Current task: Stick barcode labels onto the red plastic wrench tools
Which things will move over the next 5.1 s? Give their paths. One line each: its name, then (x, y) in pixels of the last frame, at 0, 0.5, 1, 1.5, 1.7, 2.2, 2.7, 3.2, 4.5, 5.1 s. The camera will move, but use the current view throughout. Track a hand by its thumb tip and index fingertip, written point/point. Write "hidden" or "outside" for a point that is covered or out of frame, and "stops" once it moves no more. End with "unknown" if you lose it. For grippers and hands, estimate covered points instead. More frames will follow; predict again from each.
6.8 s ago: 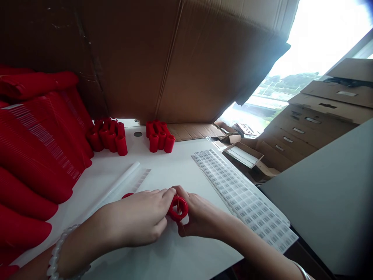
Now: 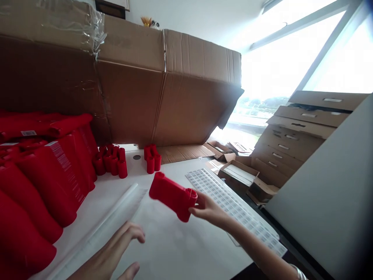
stack of red plastic wrenches: (173, 196) (164, 229) (165, 231) (165, 231) (165, 233) (163, 230) (152, 213) (148, 243) outside outside
rubber band: (192, 194) (188, 201) (184, 210) (179, 219) (180, 224) (182, 239) (176, 234) (170, 193) stops
left hand: (132, 257)/(142, 244) (160, 231)/(164, 229) (154, 242)/(168, 222) (151, 236)/(165, 226) (154, 237)/(166, 234) (150, 236)/(163, 227) (137, 222)/(147, 216) (138, 252)/(160, 219) outside/(113, 263) outside/(113, 259)
right hand: (186, 208)/(181, 199) (183, 228)/(173, 225) (178, 216)/(178, 226) (184, 212)/(186, 223) (174, 215)/(176, 225) (188, 228)/(192, 242) (181, 221)/(176, 231) (172, 190)/(168, 180) unknown

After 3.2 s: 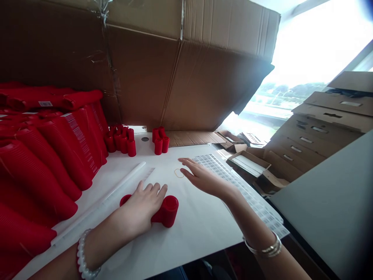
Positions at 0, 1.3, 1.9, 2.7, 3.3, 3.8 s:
stack of red plastic wrenches: (156, 212) (140, 243) (136, 244) (143, 250) (139, 252) (138, 249)
red plastic wrench: hidden hidden hidden (151, 221) (147, 232) (147, 232)
left hand: (147, 217)/(168, 194) (126, 248)/(126, 222) (127, 249)/(126, 220) (131, 251)/(125, 219) (130, 253)/(124, 219) (130, 256)/(123, 218)

